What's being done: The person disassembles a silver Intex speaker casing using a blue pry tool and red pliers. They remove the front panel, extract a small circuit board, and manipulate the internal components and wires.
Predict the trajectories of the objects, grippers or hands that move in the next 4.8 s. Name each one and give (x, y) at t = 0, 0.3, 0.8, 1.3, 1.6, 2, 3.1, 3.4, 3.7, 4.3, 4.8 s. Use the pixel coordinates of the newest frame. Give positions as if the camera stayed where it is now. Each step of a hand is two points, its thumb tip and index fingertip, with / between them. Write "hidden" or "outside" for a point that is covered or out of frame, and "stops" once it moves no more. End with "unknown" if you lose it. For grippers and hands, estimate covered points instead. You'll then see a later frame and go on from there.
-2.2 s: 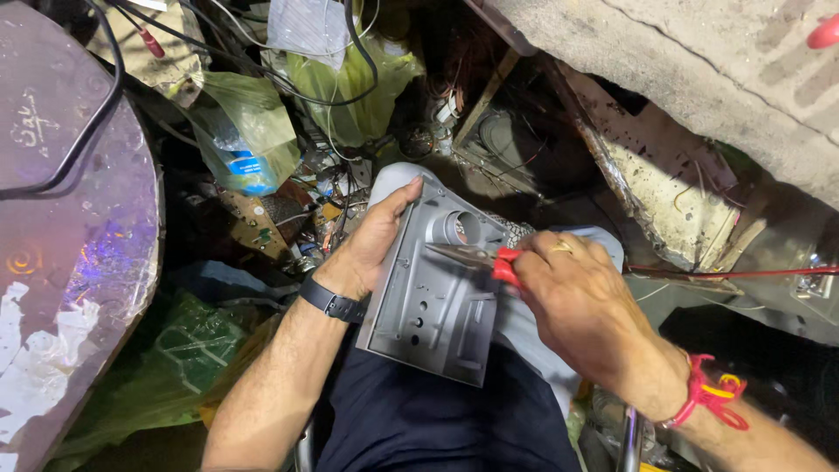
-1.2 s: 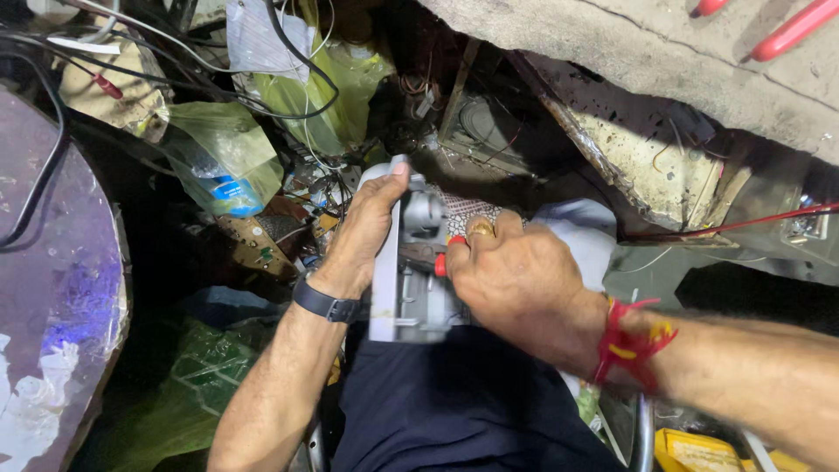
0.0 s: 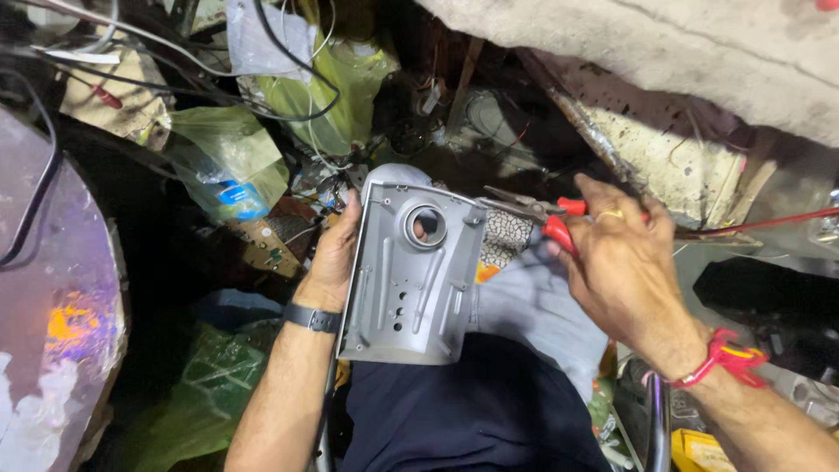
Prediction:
red-handled long-nose pliers: (548, 218) (538, 202) (552, 185) (424, 271) (421, 280) (467, 270) (401, 266) (439, 283) (484, 265) (461, 264) (457, 260)
left hand: (351, 194)/(402, 194) (356, 191)/(405, 193) (363, 196)/(412, 199) (361, 195)/(411, 195) (366, 197)/(409, 200) (358, 195)/(406, 197) (374, 191)/(419, 201) (369, 191)/(419, 194) (360, 185)/(426, 197) (366, 186)/(423, 192) (415, 175)/(456, 201)
right hand: (547, 253)/(562, 239) (541, 234)/(550, 209) (553, 253)/(551, 209) (447, 286)/(459, 278) (431, 288)/(455, 287) (451, 300)/(476, 300) (431, 289)/(447, 280) (446, 316)/(482, 301) (498, 275)/(503, 260) (480, 290)/(486, 281) (480, 273)/(481, 246)

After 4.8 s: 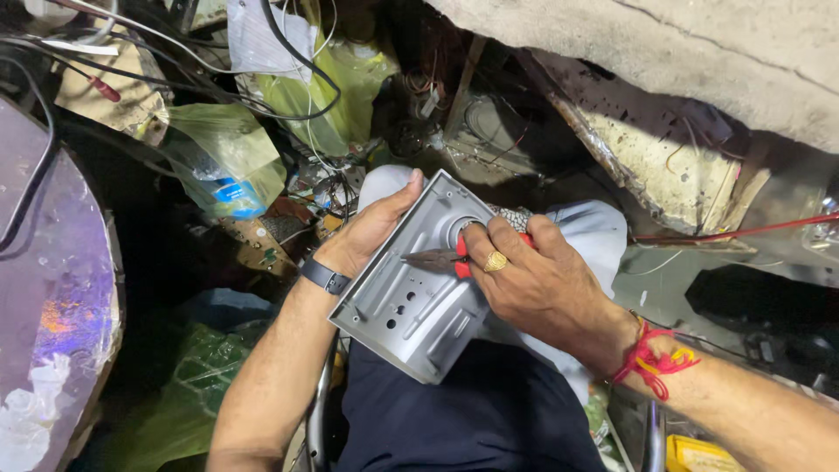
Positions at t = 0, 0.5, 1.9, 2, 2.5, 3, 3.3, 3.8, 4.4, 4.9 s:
silver plastic speaker front panel: (419, 279) (421, 298) (442, 314) (443, 316) (454, 314) (459, 315) (461, 317) (449, 318) (444, 316) (458, 314)
red-handled long-nose pliers: (456, 261) (462, 259) (532, 291) (529, 312) (517, 308) (515, 304) (514, 303) (498, 306) (605, 279) (591, 329)
left hand: (415, 175)/(455, 203) (440, 189)/(471, 225) (465, 229)/(497, 231) (475, 230)/(506, 225) (500, 231)/(531, 228) (502, 230)/(523, 223) (504, 233)/(524, 220) (491, 230)/(515, 232) (469, 228)/(488, 241) (385, 245)/(455, 248)
right hand: (479, 274)/(480, 247) (484, 267)/(486, 242) (524, 342)/(514, 289) (530, 367)/(524, 334) (533, 348)/(536, 345) (538, 346)/(534, 339) (523, 343)/(526, 340) (521, 332)/(524, 308) (602, 312)/(613, 292) (629, 343)/(631, 323)

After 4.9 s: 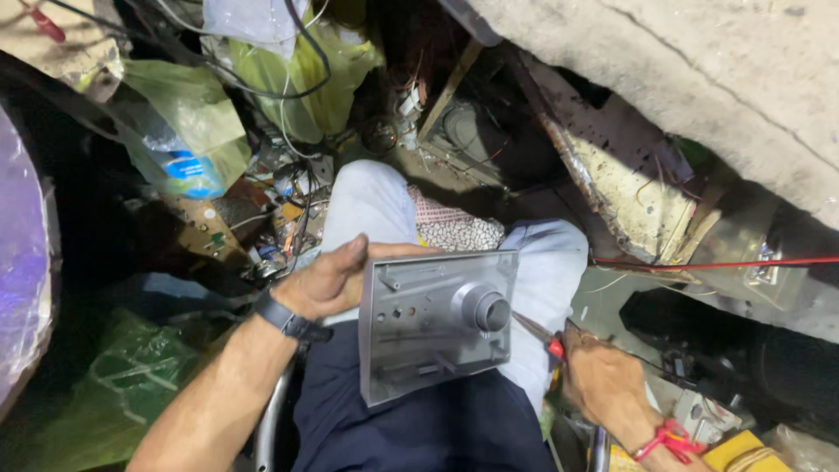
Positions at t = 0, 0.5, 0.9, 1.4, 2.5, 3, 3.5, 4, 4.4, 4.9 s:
silver plastic speaker front panel: (437, 323) (446, 323) (442, 331) (439, 330) (450, 342) (463, 349) (487, 344) (491, 345) (453, 251) (412, 311)
red-handled long-nose pliers: (551, 342) (523, 348) (497, 282) (461, 309) (469, 326) (483, 332) (546, 353) (556, 351) (510, 328) (505, 317)
left hand: (369, 246)/(437, 255) (398, 304)/(436, 254) (401, 311)/(442, 266) (402, 310)/(446, 270) (412, 323)/(463, 271) (424, 328)/(476, 276) (432, 328)/(481, 275) (432, 332)/(485, 271) (448, 322)/(423, 216) (462, 307)/(465, 210)
right hand: (584, 357)/(588, 339) (539, 386)/(546, 322) (470, 288)/(523, 262) (491, 339)/(511, 321) (492, 363)/(518, 343) (498, 352)/(521, 333) (632, 432)/(641, 406) (649, 411)/(651, 390) (499, 316)/(486, 267) (495, 286)/(450, 268)

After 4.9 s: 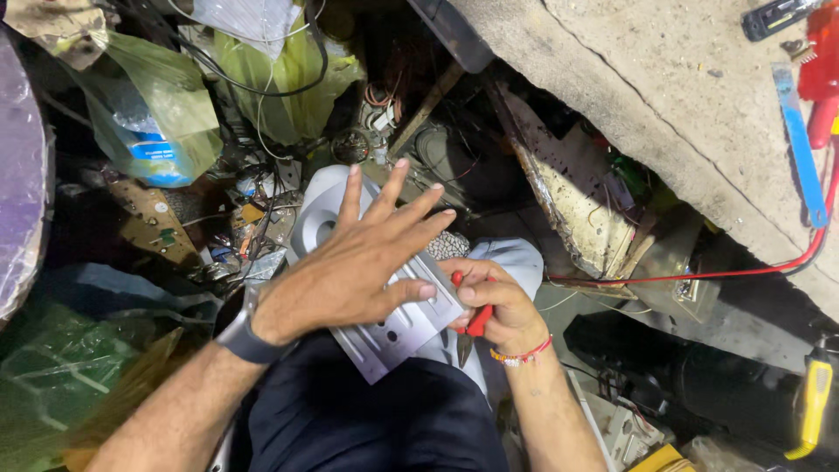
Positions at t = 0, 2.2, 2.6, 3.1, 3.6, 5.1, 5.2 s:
silver plastic speaker front panel: (387, 308) (397, 291) (388, 290) (399, 292) (405, 284) (395, 284) (388, 284)
left hand: (436, 304)/(445, 213) (448, 234)/(440, 203) (441, 235)/(429, 213) (380, 282)/(392, 249) (376, 298)/(390, 247) (376, 254)/(381, 224) (376, 249)/(380, 222)
right hand: (466, 287)/(423, 271) (569, 247)/(608, 214) (420, 264)/(463, 234) (411, 272)/(441, 243) (401, 282)/(441, 257) (512, 276)/(499, 282) (521, 285)/(506, 285)

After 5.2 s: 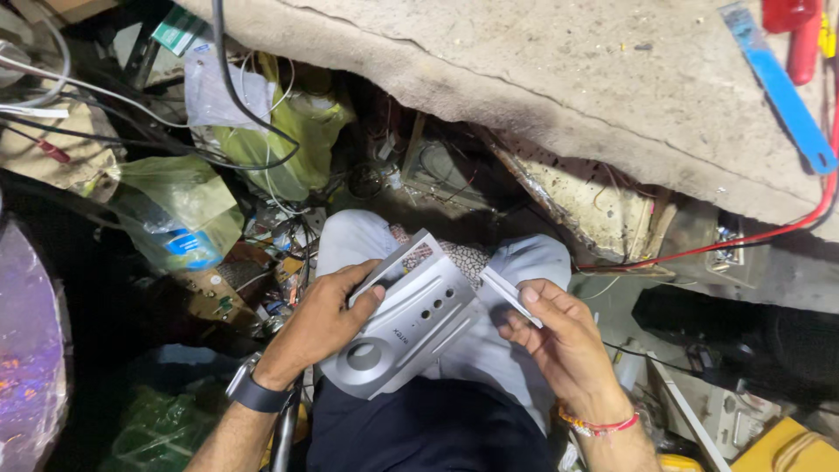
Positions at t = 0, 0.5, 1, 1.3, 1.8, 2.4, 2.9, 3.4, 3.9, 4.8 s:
silver plastic speaker front panel: (400, 319) (412, 326) (441, 322) (429, 323) (390, 320) (393, 312) (392, 317) (399, 316) (409, 322) (406, 325)
small grey plastic insert strip: (511, 296) (659, 235) outside stops
black MP3 display module with circuit board: outside outside outside outside (627, 100) (550, 242) (427, 270) (434, 273) (438, 279) (427, 273)
left hand: (379, 289)/(382, 261) (386, 275)/(361, 287) (412, 296)/(386, 295) (373, 299)/(370, 266) (375, 279)/(371, 273) (393, 261)/(396, 252) (405, 272)/(397, 255) (403, 273)/(394, 255) (412, 287)/(407, 260) (407, 290)/(404, 262)
right hand: (532, 292)/(518, 294) (671, 285)/(698, 250) (479, 307)/(497, 250) (469, 288)/(460, 269) unknown

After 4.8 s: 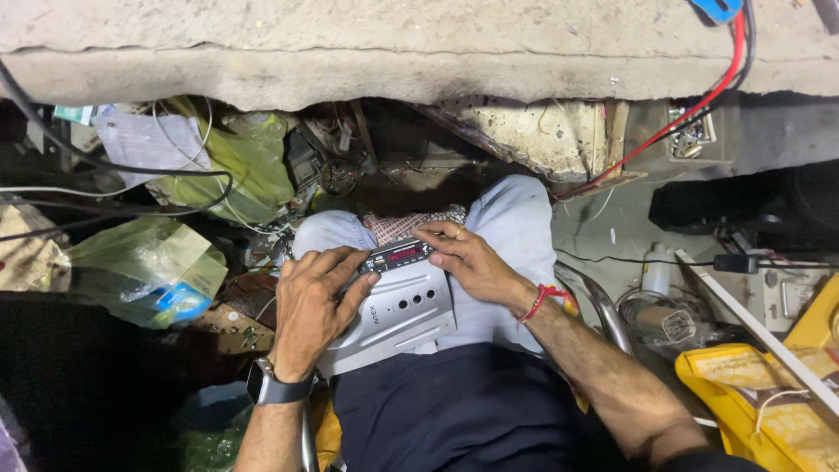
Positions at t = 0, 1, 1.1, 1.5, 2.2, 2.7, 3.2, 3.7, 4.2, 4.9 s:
silver plastic speaker front panel: (387, 312) (391, 316) (391, 316) (383, 306) outside (389, 309) (379, 349) (356, 353) stops
black MP3 display module with circuit board: (397, 254) (394, 257) (399, 251) (593, 102) outside outside (437, 245) (419, 280) (410, 282) (418, 306)
left hand: (376, 279)/(366, 253) (380, 286)/(352, 238) (380, 287)/(347, 237) (370, 265)/(344, 262) (122, 150)/(71, 115) (395, 230)/(360, 247) (398, 286)/(393, 258) (398, 294)/(409, 271) (391, 293)/(397, 259) (434, 316)/(390, 251)
right hand: (428, 262)/(412, 237) (430, 264)/(421, 237) (438, 259)/(431, 229) (599, 153)/(634, 118) (623, 14)/outside outside (475, 255)/(466, 238) (449, 292)/(450, 268) (440, 295)/(437, 278) (428, 288)/(425, 278)

